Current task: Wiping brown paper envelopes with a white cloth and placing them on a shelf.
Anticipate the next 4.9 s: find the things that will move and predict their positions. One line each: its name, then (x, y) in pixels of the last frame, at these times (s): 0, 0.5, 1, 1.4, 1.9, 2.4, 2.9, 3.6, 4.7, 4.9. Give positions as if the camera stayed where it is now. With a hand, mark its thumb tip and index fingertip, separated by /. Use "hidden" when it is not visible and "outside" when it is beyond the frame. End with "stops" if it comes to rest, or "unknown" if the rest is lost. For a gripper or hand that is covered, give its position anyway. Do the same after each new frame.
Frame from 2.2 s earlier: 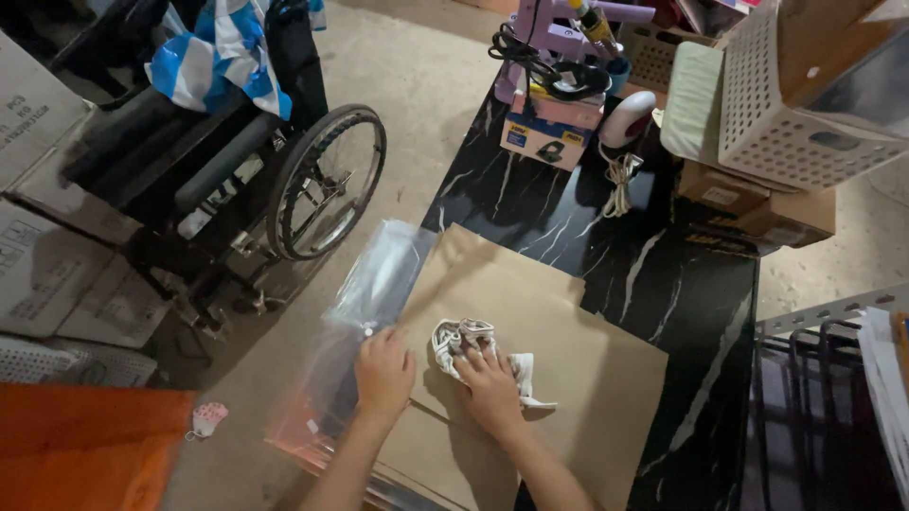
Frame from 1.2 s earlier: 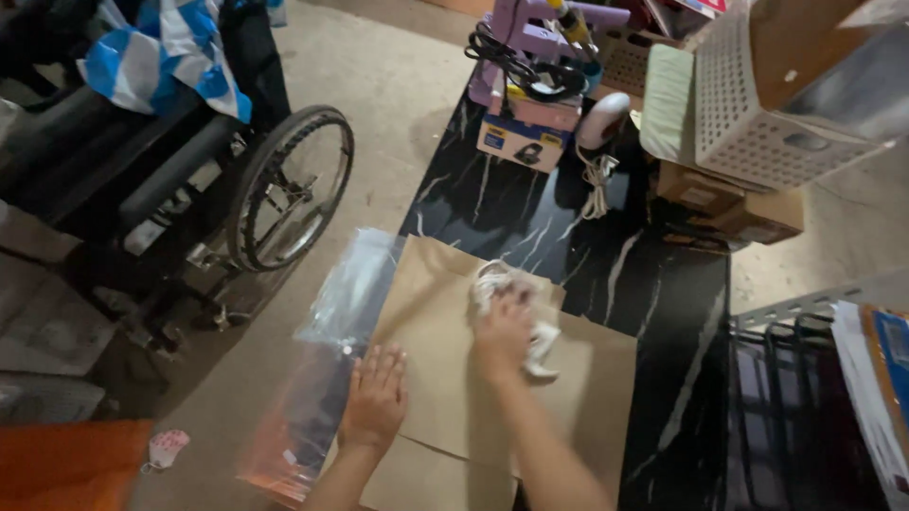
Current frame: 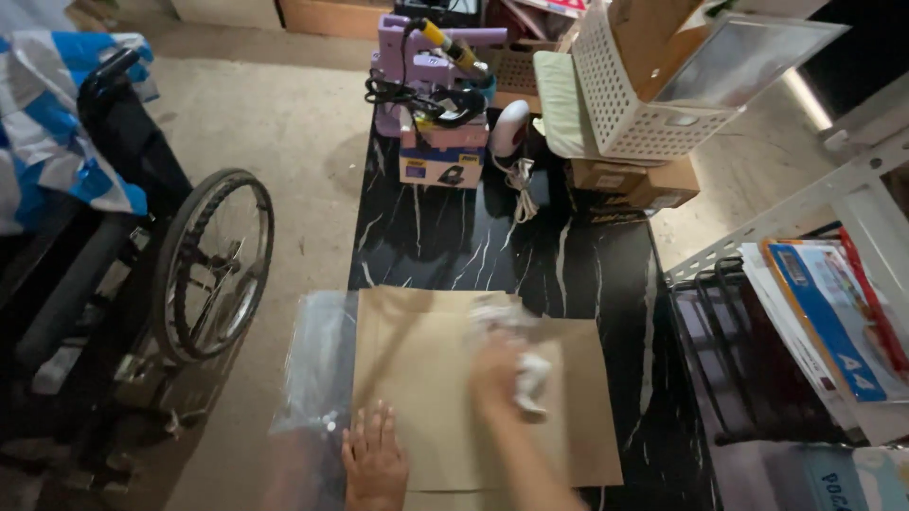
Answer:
white cloth: (508, 338) (568, 376) (578, 413) (445, 425) (406, 370) (435, 388) (595, 422) (590, 482) outside outside
brown paper envelope: (494, 402) (494, 402) (494, 402) (494, 402) (494, 402) (494, 402) (500, 404) (562, 320) outside outside
left hand: (391, 436)/(386, 407) (390, 435)/(384, 406) (391, 435)/(385, 406) (396, 432)/(387, 406) (391, 428)/(388, 409) (394, 431)/(388, 404) (408, 415)/(384, 400) (483, 343)/(505, 327) (898, 274)/(888, 256) (710, 288)/(708, 271)
right hand: (484, 356)/(493, 338) (535, 385)/(537, 374) (558, 425)/(567, 405) (440, 459)/(443, 438) (401, 399)/(405, 375) (431, 438)/(436, 417) (565, 430)/(587, 408) (594, 423)/(590, 402) outside outside

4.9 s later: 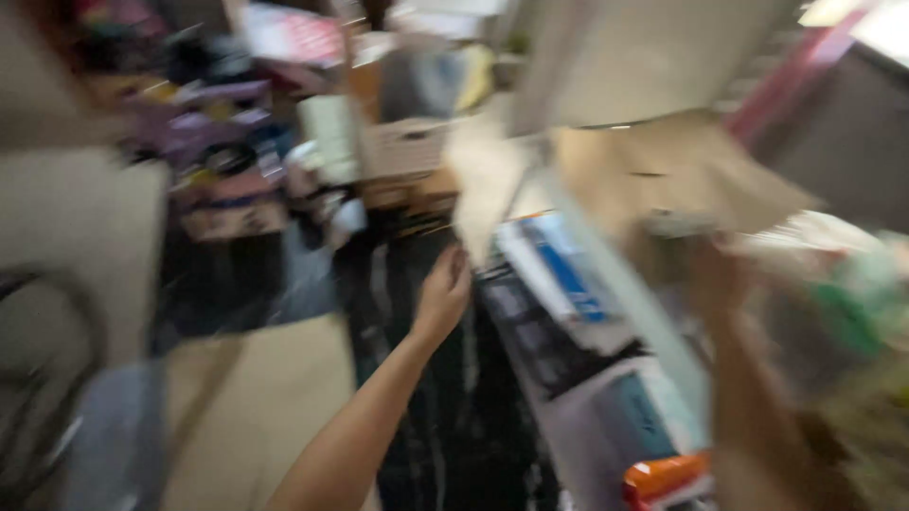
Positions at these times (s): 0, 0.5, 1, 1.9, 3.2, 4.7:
white cloth: (679, 238) (345, 332) (251, 359) (341, 397) (338, 414) (351, 360)
brown paper envelope: (256, 419) (256, 419) (256, 419) (256, 419) (210, 450) (313, 419)
left hand: (468, 262)/(466, 248) (234, 491)/(172, 491) (228, 493)/(179, 491) (251, 485)/(181, 486) (233, 397)/(224, 377) (208, 474)/(193, 444)
right hand: (759, 252)/(768, 230) (357, 348)/(362, 356) (240, 398)/(228, 373) (332, 432)/(331, 400) (339, 448)/(336, 407) (356, 381)/(355, 354)

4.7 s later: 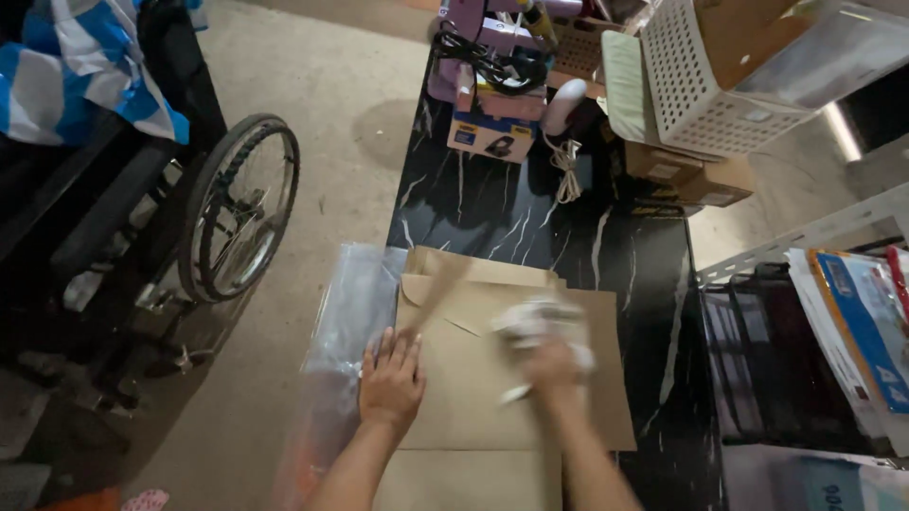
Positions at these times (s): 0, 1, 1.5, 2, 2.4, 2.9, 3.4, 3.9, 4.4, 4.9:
white cloth: (543, 326) (456, 337) (495, 375) (513, 390) (622, 406) (514, 313) (433, 317) (438, 395) (651, 429) (689, 419)
brown paper envelope: (504, 366) (504, 366) (504, 366) (504, 366) (504, 366) (504, 366) (504, 366) (504, 366) (507, 377) (530, 391)
left hand: (419, 365)/(416, 334) (424, 367)/(419, 338) (425, 362)/(420, 334) (410, 347)/(415, 326) (412, 346)/(415, 324) (411, 352)/(415, 330) (411, 354)/(412, 338) (405, 354)/(413, 333) (500, 401)/(499, 386) (574, 448)/(573, 440)
right hand: (540, 348)/(546, 323) (453, 369)/(460, 345) (486, 404)/(492, 381) (492, 417)/(506, 391) (581, 418)/(606, 395) (501, 329)/(512, 305) (432, 341)/(438, 320) (430, 419)/(439, 389) (651, 439)/(668, 425) (705, 428)/(702, 414)

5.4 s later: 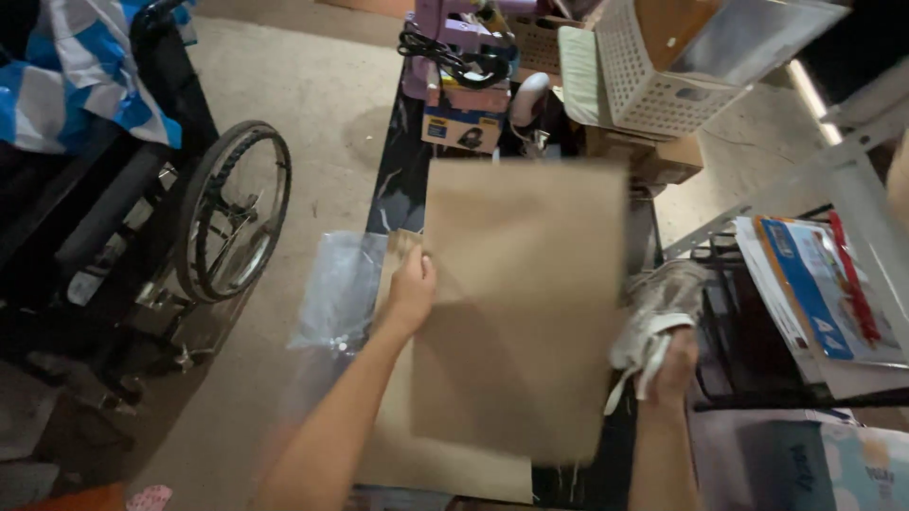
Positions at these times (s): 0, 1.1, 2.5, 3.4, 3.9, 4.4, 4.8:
white cloth: (660, 312) (422, 259) (549, 342) (491, 313) (462, 244) (569, 325) (650, 377)
brown paper envelope: (520, 309) (477, 311) (477, 311) (477, 311) (477, 311) (507, 326) (563, 330)
left hand: (428, 259)/(426, 253) (425, 331)/(422, 305) (422, 332)/(425, 308) (420, 332)/(420, 307) (433, 351)/(434, 333) (478, 444)/(493, 390) (551, 374)/(574, 355)
right hand: (685, 325)/(664, 322) (429, 279)/(431, 260) (510, 357)/(529, 337) (486, 334)/(491, 310) (455, 267)/(463, 255) (553, 340)/(558, 323) (640, 386)/(626, 374)

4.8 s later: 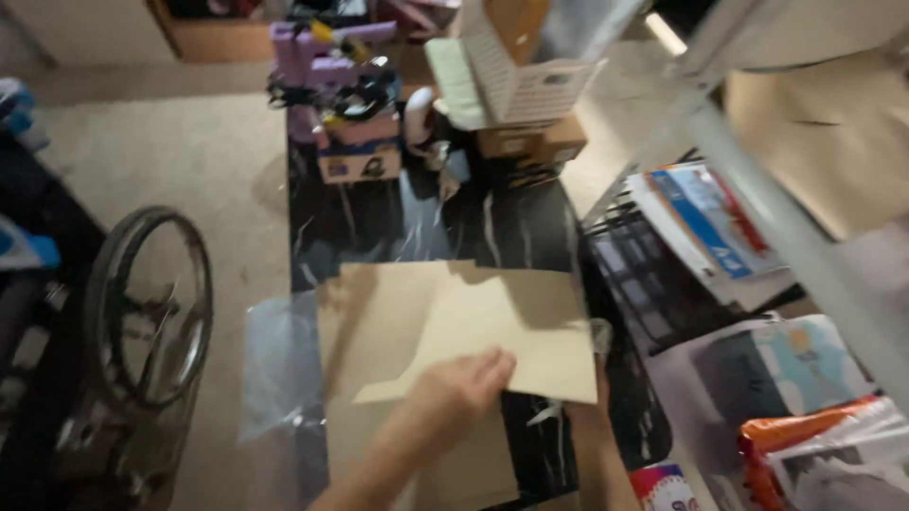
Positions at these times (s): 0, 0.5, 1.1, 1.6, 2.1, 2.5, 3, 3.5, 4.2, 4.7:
white cloth: (599, 341) (779, 350) outside outside outside (906, 267) (858, 257) outside (466, 302) (397, 376)
brown paper envelope: (490, 338) (705, 206) outside (898, 182) (908, 167) (878, 174) (871, 170) (889, 173) hidden hidden
brown paper envelope: (405, 348) (405, 348) (405, 348) (405, 348) (405, 348) (405, 348) (405, 348) (405, 348) (437, 394) (428, 387)
left hand: (488, 386)/(503, 359) (474, 230)/(472, 213) (776, 205)/(766, 195) (736, 187)/(713, 158) (768, 190)/(758, 141) (747, 192)/(726, 158) (763, 192)/(736, 152) (747, 195)/(728, 174) (406, 405)/(349, 400) (365, 415)/(350, 404)
right hand: (593, 353)/(579, 346) (827, 329)/(821, 309) outside outside (900, 240)/outside outside (857, 225)/(839, 228) (894, 240)/outside (487, 330)/(481, 303) (408, 405)/(391, 375)

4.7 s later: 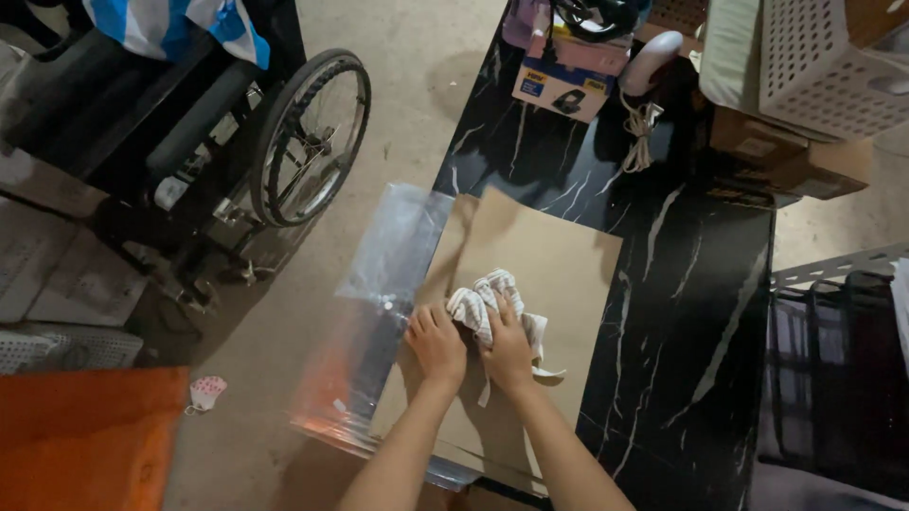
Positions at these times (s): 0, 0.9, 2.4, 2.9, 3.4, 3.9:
white cloth: (490, 307) (534, 311) (566, 303) (499, 293) (503, 287) (494, 343)
brown paper envelope: (511, 334) (498, 353) (555, 351) stops
left hand: (445, 320)/(438, 303) (521, 275)/(524, 271) (459, 323)/(453, 291) (457, 320)/(456, 291) stops
right hand: (485, 336)/(486, 302) (520, 336)/(534, 298) (547, 326)/(562, 295) (492, 318)/(502, 289) (500, 307)/(511, 278) (483, 368)/(494, 337)

